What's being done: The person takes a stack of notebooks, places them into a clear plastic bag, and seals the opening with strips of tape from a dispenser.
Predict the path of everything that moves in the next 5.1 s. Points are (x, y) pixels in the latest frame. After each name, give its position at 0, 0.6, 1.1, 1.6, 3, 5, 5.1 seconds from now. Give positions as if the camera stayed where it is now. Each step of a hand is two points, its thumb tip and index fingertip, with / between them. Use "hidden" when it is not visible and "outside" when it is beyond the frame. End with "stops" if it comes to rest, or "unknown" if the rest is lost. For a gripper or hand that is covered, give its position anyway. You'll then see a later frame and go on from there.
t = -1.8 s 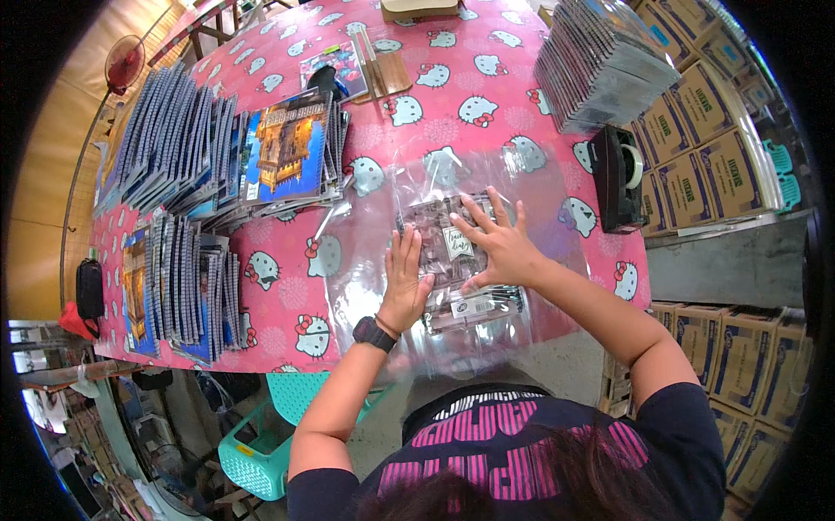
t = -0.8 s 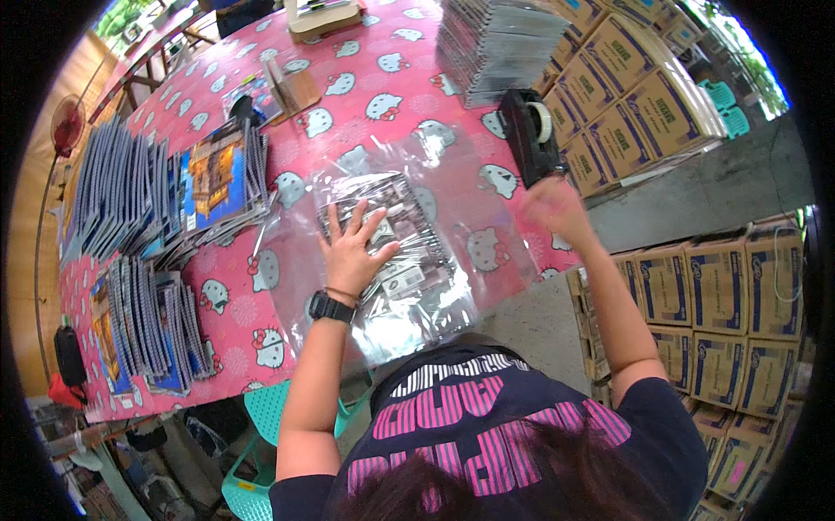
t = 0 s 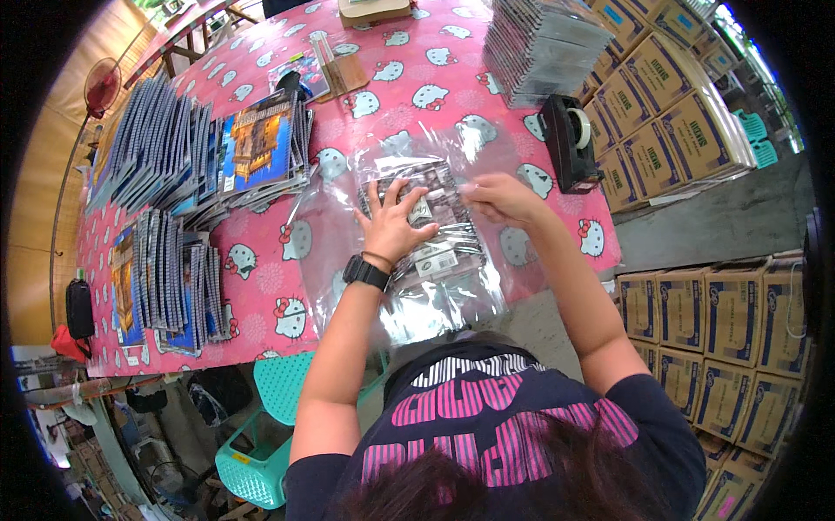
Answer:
stack of spiral notebooks in clear plastic wrap: (421, 224) (421, 225) (416, 171) (419, 229) (411, 230) (430, 223) (429, 221)
left hand: (435, 231)/(423, 194) (377, 263)/(371, 236) (408, 218)/(357, 166) (399, 280)/(349, 226) (372, 279)/(358, 227) (403, 298)/(434, 226) (404, 296)/(433, 225)
right hand: (467, 195)/(470, 203) (481, 234)/(474, 208) (451, 205)/(471, 125) (470, 254)/(487, 180) (495, 268)/(445, 233) (426, 216)/(457, 180) (436, 214)/(468, 175)

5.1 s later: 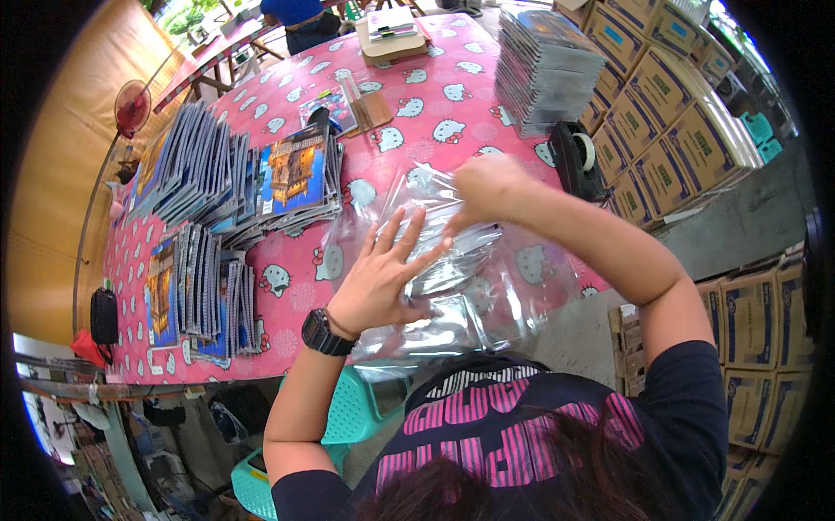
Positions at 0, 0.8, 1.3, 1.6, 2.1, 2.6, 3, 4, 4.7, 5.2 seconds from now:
left hand: (426, 310)/(450, 244) (419, 238)/(414, 199) (439, 298)/(423, 215) (426, 279)/(419, 220) (430, 260)/(416, 248) (414, 221)/(411, 217) (407, 224)/(406, 222) (431, 225)/(401, 167) (417, 278)/(375, 216) (393, 279)/(377, 233)
right hand: (453, 236)/(479, 201) (451, 208)/(435, 130) (466, 240)/(435, 199) (461, 232)/(444, 212) (463, 252)/(466, 236) (443, 187)/(449, 186) (593, 180)/(596, 189) (452, 219)/(462, 210) (479, 253)/(473, 203) (482, 244)/(473, 205)

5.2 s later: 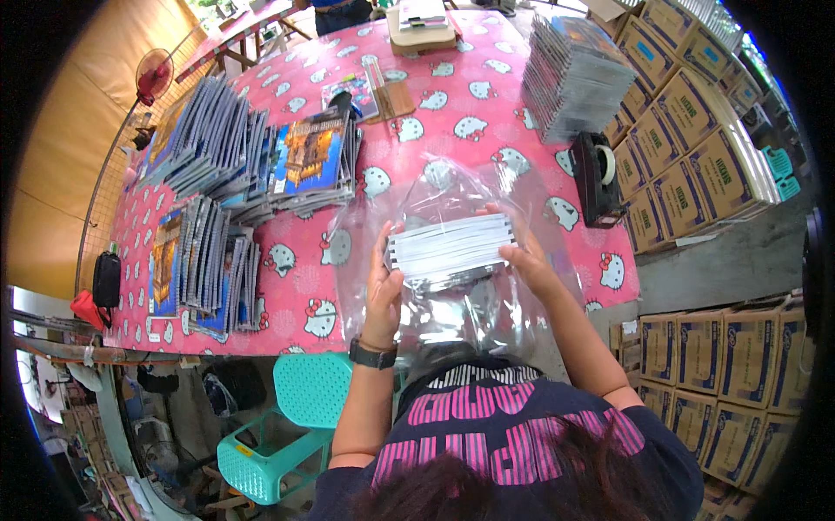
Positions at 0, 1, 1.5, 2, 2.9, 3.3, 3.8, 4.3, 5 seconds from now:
strip of clear tape: hidden hidden hidden hidden (615, 190) (499, 203) hidden hidden hidden
left hand: (401, 270)/(390, 221) (405, 177)/(395, 169) (444, 317)/(434, 315) (424, 325)/(417, 258) (431, 326)/(456, 257) (432, 321)/(460, 256) (436, 279)/(448, 256) (441, 213)/(436, 192) (437, 216)/(439, 199)
right hand: (495, 245)/(490, 205) (515, 261)/(511, 251) (524, 276)/(491, 256) (510, 296)/(461, 276) (617, 193)/(617, 196) (502, 211)/(504, 224) (513, 256)/(505, 220) (470, 168)/(461, 155) (472, 232)/(472, 206)

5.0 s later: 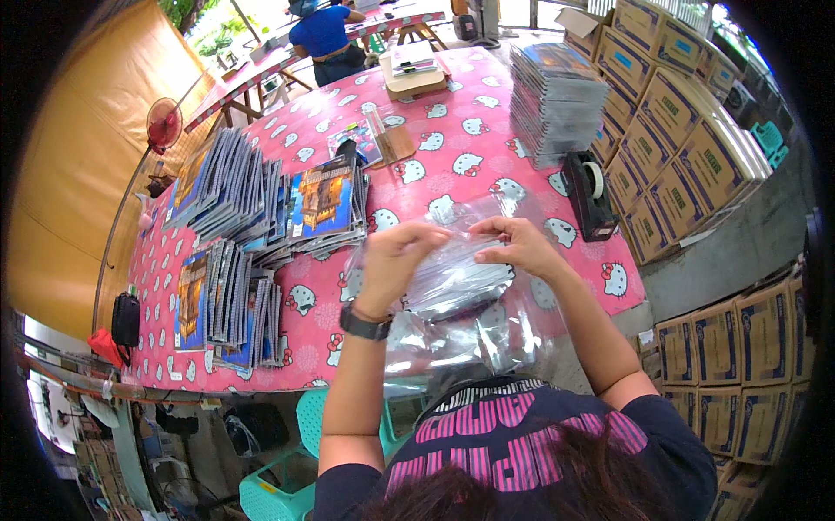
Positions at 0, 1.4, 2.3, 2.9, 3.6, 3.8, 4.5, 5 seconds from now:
stack of spiral notebooks in clear plastic wrap: (457, 276) (458, 286) (447, 262) (449, 275) (453, 273) (446, 276) (453, 276) (524, 235)
strip of clear tape: hidden hidden hidden hidden (615, 208) (605, 200) (463, 274) hidden
left hand: (441, 246)/(441, 230) (444, 310)/(445, 273) (438, 256)/(431, 243) (457, 326)/(451, 321) (451, 315)/(420, 296) (447, 318)/(414, 298) (449, 310)/(415, 291) (492, 277)/(499, 233)
right hand: (475, 258)/(472, 235) (490, 322)/(468, 275) (462, 245)/(459, 213) (474, 323)/(478, 317) (616, 213)/(619, 216) (610, 212)/(611, 215) (466, 293)/(478, 265) (596, 207)/(553, 216)

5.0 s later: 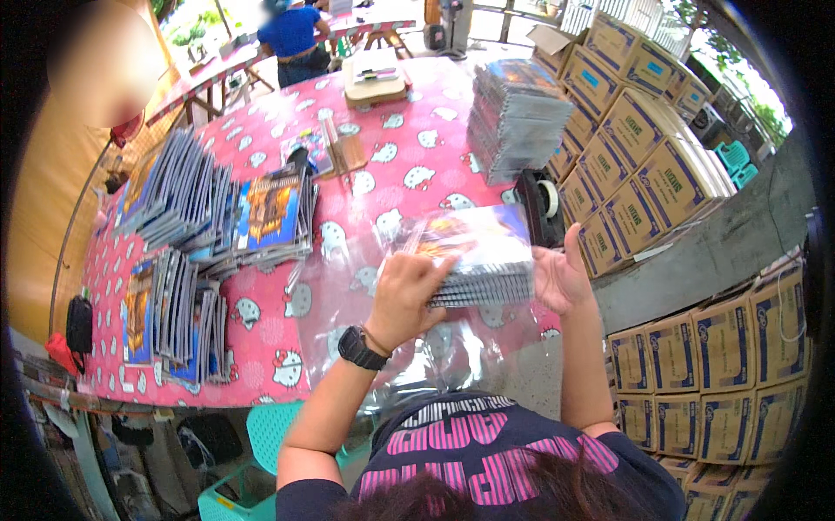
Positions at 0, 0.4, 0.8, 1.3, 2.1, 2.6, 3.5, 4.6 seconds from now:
stack of spiral notebooks in clear plastic wrap: (475, 255) (541, 51) (519, 70) (534, 71) stops
stack of loose blue spiral notebooks: (271, 214) (271, 214) (271, 214) (271, 214) (272, 216) (263, 220) (383, 294) (392, 286)
left hand: (440, 298)/(449, 254) (444, 277)/(445, 241) (363, 344)/(340, 323) (335, 341)/(313, 325) (289, 369)/(269, 359) (260, 241)/(253, 240) (385, 337)/(341, 276) (324, 315)/(311, 244)
right hand: (552, 229)/(506, 236) (569, 73)/(560, 75) (542, 84)/(536, 103) (318, 209)/(324, 215) (299, 203)/(309, 207) (294, 213)/(306, 215) (426, 295)/(421, 265) (428, 310)/(427, 264)

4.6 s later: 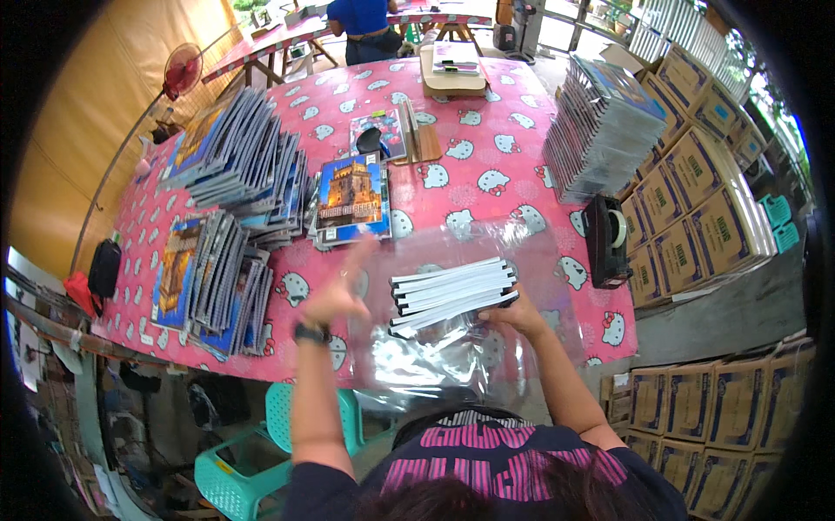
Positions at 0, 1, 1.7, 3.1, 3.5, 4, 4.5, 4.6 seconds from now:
stack of loose blue spiral notebooks: (453, 294) (461, 295) (447, 292) (451, 292) (449, 295) (446, 291) (449, 306) (446, 333)
left hand: (374, 313)/(369, 237) (440, 330)/(415, 292) (434, 323)/(405, 303) (437, 332)/(417, 316) (434, 322)/(417, 307) (423, 337)/(429, 324) (393, 287)/(404, 282) (435, 276)/(443, 269)
right hand: (481, 320)/(482, 272) (476, 325)/(479, 290) (471, 284)/(459, 243) (442, 270)/(423, 233) (442, 294)/(416, 238) (453, 308)/(422, 257) (453, 294)/(422, 238) (451, 294)/(422, 236)

